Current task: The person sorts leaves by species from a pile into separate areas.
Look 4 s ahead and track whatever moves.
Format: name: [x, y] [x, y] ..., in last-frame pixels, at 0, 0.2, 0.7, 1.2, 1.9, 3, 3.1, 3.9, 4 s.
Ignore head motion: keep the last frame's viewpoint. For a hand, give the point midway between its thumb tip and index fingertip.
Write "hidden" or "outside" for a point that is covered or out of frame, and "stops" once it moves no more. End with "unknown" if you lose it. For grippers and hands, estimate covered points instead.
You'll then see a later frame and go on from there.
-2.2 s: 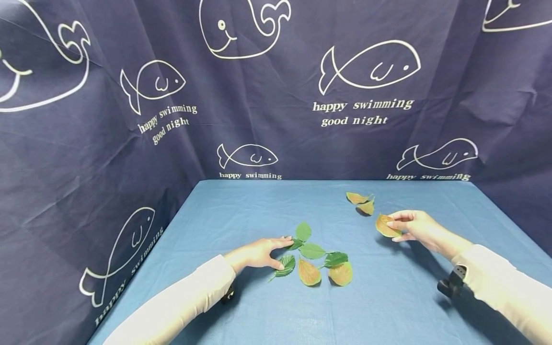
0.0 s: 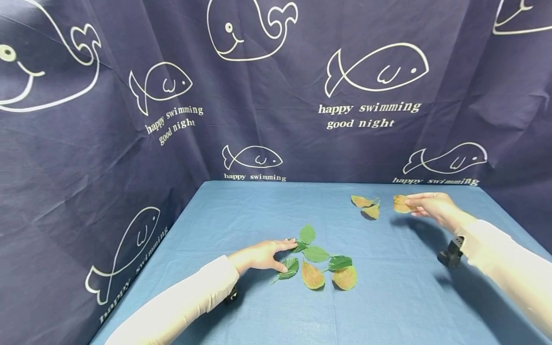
yellow-brown leaf: [402, 204] [401, 202] [399, 199] [396, 198] [394, 196] [387, 198] stops
right hand: [411, 200] [410, 198] [409, 195] [407, 196] [403, 192] stops

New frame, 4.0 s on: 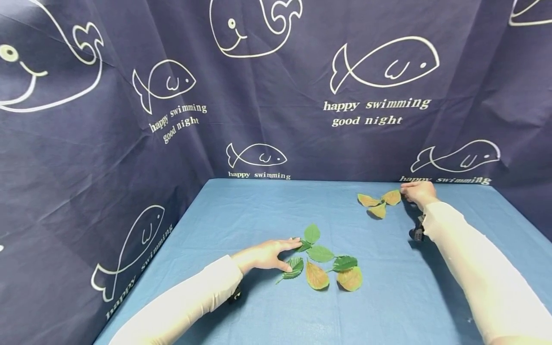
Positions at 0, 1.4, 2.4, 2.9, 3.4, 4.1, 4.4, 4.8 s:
right hand: [408, 189] [405, 179] [393, 180] [381, 192] [373, 203] [368, 223] [365, 232] [359, 244]

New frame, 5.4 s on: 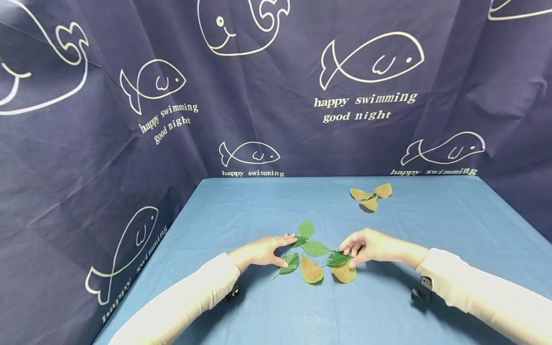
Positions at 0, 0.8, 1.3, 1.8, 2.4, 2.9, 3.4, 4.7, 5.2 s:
yellow-brown leaf: [344, 273] [348, 274] [352, 276] [350, 275] [349, 272] [348, 270] [348, 258] [360, 228] [374, 217]
right hand: [352, 260] [354, 266] [352, 272] [350, 266] [361, 266] [352, 261] [352, 250] [370, 224] [384, 213]

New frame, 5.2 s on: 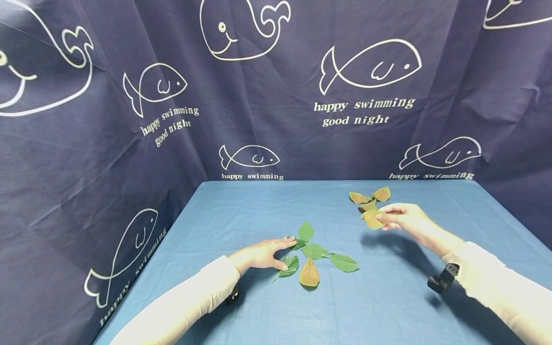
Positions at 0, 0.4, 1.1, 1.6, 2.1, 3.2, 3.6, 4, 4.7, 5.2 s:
yellow-brown leaf: [373, 219] [382, 212] [392, 206] [397, 203] [395, 204] [391, 202] stops
right hand: [383, 216] [394, 209] [402, 203] [406, 202] [405, 203] [402, 202] [405, 200] [404, 201] [416, 195] [421, 190]

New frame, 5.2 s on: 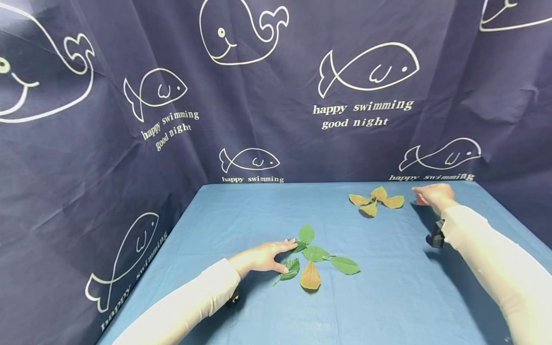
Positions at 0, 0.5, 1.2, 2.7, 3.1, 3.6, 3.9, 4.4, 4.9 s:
right hand: [421, 191] [418, 186] [405, 187] [355, 202] [345, 220] [331, 246] [325, 260] [319, 276] [318, 274]

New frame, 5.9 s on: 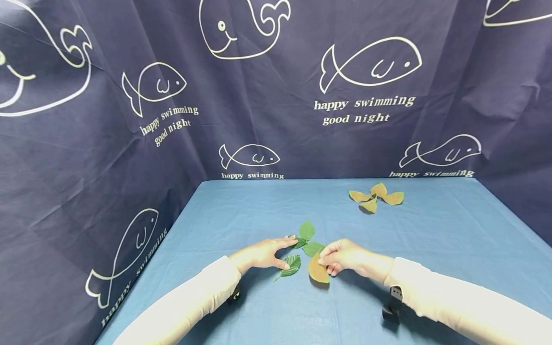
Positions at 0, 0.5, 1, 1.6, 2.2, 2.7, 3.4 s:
yellow-brown leaf: [318, 269] [328, 255] [332, 249] [345, 235] [363, 225] [380, 217] [388, 213]
right hand: [324, 265] [329, 253] [333, 246] [346, 231] [365, 220] [384, 217] [394, 210]

